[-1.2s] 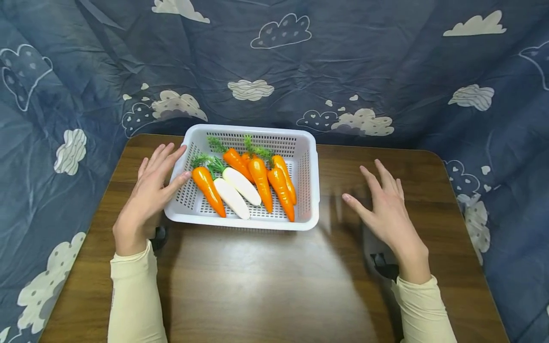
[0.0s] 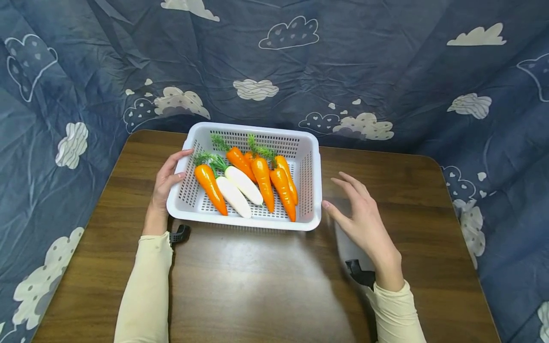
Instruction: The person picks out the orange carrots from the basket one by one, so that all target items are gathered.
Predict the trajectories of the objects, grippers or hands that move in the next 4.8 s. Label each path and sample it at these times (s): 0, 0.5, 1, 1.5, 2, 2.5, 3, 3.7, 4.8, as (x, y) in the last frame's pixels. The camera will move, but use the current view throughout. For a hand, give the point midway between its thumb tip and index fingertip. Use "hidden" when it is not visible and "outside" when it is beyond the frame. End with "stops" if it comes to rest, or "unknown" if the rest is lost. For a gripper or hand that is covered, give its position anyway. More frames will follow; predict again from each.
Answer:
orange carrot with green top: (283, 191) (283, 191) (283, 191) (283, 191) (283, 191) (285, 193) (285, 188) (297, 176) (347, 182)
right hand: (334, 193) (316, 180) (298, 173) (287, 173) (284, 180) (287, 180) (290, 175) (306, 156) (357, 162)

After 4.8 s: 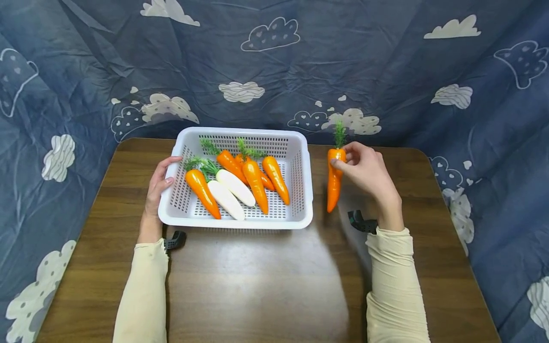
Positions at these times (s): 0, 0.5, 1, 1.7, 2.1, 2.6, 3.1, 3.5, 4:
right hand: (344, 158) (339, 163) (337, 167) (336, 167) (334, 169) (338, 169) (339, 158) (326, 162) (317, 166)

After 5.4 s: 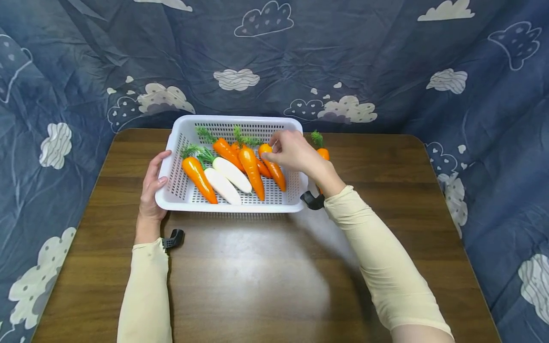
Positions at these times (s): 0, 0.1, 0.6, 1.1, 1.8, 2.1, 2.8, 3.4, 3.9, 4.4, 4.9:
orange carrot with green top: (252, 171) (252, 171) (252, 171) (254, 174) (255, 165) (265, 151) (303, 142) (341, 145) (348, 159) (344, 167) (342, 169)
right hand: (274, 152) (273, 152) (260, 156) (255, 161) (260, 149) (271, 132) (310, 122) (348, 124) (356, 140) (351, 151) (348, 155)

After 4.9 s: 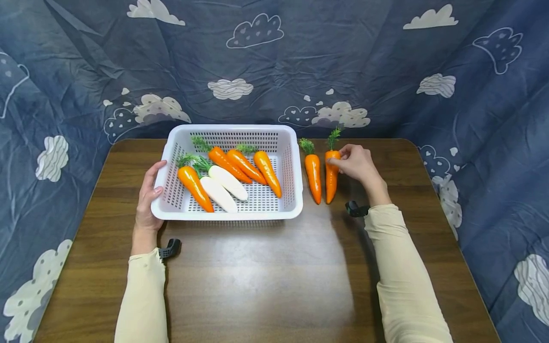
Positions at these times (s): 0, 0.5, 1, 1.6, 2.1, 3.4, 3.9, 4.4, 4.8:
right hand: (341, 159) (338, 162) (341, 159) (338, 143) (321, 132) (275, 146) (268, 152) (266, 156) (268, 160)

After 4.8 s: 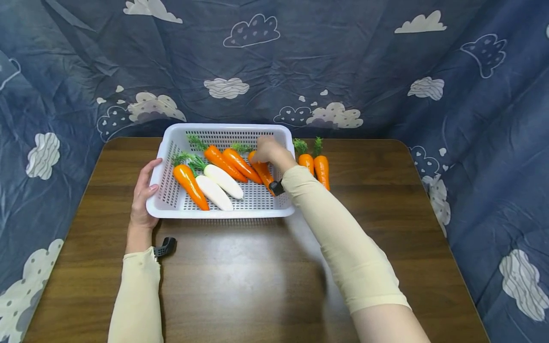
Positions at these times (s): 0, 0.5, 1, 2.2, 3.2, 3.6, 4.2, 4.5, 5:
orange carrot with green top: (263, 172) (263, 172) (262, 171) (284, 149) (330, 161) (338, 168) (340, 175) (339, 177) (334, 175)
right hand: (264, 159) (263, 160) (265, 158) (290, 133) (336, 143) (345, 151) (346, 161) (345, 164) (348, 155)

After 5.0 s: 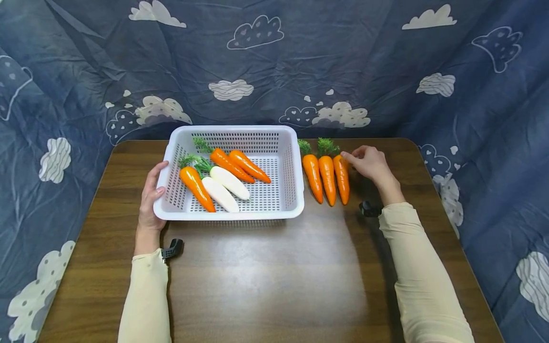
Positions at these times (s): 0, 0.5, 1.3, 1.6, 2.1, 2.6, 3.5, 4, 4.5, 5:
right hand: (354, 155) (348, 138) (309, 123) (288, 128) (265, 137) (253, 144) (239, 154) (233, 160) (235, 165) (239, 166)

